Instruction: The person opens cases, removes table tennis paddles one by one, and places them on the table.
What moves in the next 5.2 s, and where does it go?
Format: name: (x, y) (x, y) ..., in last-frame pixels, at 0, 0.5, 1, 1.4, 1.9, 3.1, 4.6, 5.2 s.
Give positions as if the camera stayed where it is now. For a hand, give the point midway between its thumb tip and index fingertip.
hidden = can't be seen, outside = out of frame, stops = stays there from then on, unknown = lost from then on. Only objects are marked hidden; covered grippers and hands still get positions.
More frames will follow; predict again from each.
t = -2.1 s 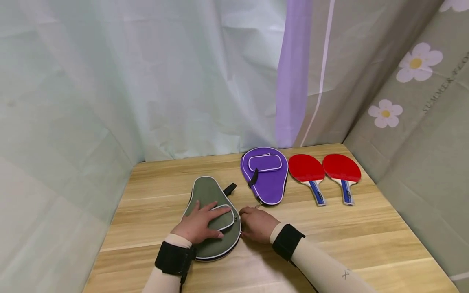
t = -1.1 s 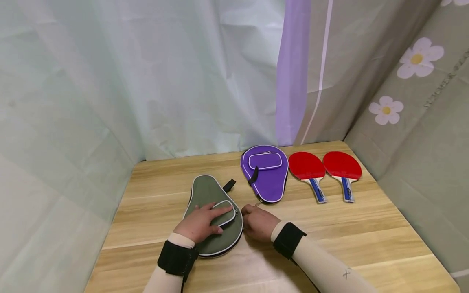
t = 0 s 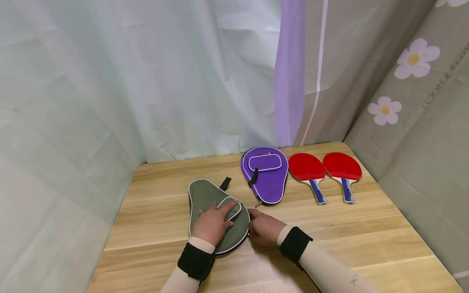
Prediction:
left hand: (226, 212) (231, 207) (215, 219) (216, 220) (218, 220) (224, 213) (222, 212) (218, 214)

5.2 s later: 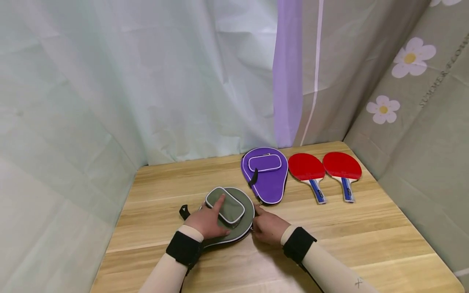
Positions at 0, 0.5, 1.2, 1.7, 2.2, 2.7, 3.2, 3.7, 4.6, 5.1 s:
left hand: (218, 214) (219, 218) (220, 211) (219, 207) (221, 207) (225, 228) (226, 225) (227, 224) (226, 223) (228, 218)

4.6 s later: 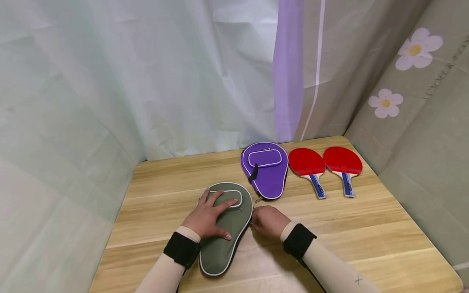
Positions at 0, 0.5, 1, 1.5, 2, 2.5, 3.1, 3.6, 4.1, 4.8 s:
left hand: (226, 219) (228, 215) (225, 201) (223, 200) (224, 201) (243, 211) (245, 210) stops

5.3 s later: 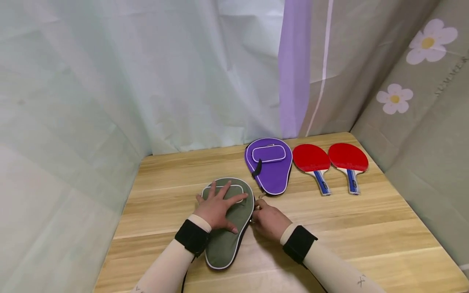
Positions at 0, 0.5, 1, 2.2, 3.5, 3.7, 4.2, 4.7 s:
left hand: (234, 213) (234, 211) (233, 205) (229, 226) (229, 226) (229, 226) (229, 225) (229, 218)
right hand: (243, 222) (245, 226) (246, 229) (247, 233) (242, 258) (241, 264) (236, 273) (238, 268)

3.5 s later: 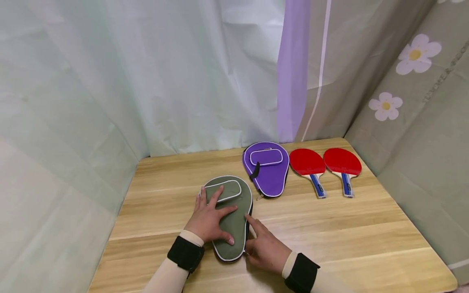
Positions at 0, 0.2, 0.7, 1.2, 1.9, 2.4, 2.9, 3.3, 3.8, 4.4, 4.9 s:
left hand: (228, 226) (228, 227) (228, 225) (228, 219) (220, 216) (223, 215) (224, 214) (225, 215) (224, 219) (236, 227) (244, 227)
right hand: (240, 258) (240, 264) (235, 273) (237, 268) (241, 260) (239, 259) (231, 257) (234, 253) (246, 222) (247, 228) (248, 230)

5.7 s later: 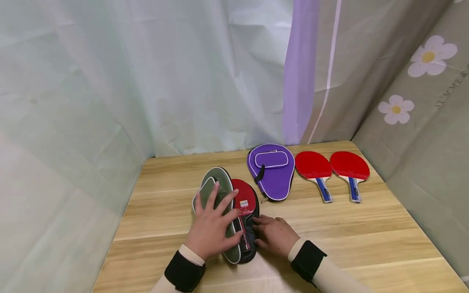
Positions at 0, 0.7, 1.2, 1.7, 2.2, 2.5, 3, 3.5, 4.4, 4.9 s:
olive green paddle case: (226, 216) (215, 223) (208, 226) (206, 228) stops
red paddle with dark handle and sticker: (243, 206) (243, 206) (243, 206) (243, 206) (243, 206) (243, 206) (243, 206) (229, 202) (232, 202) (242, 202)
left hand: (233, 223) (200, 234) (193, 238) (194, 239) (200, 225) (201, 220) (205, 224) stops
right hand: (247, 235) (246, 236) (246, 236) (246, 236) (243, 231) (240, 233) (236, 234) (234, 234) (241, 231) (251, 231)

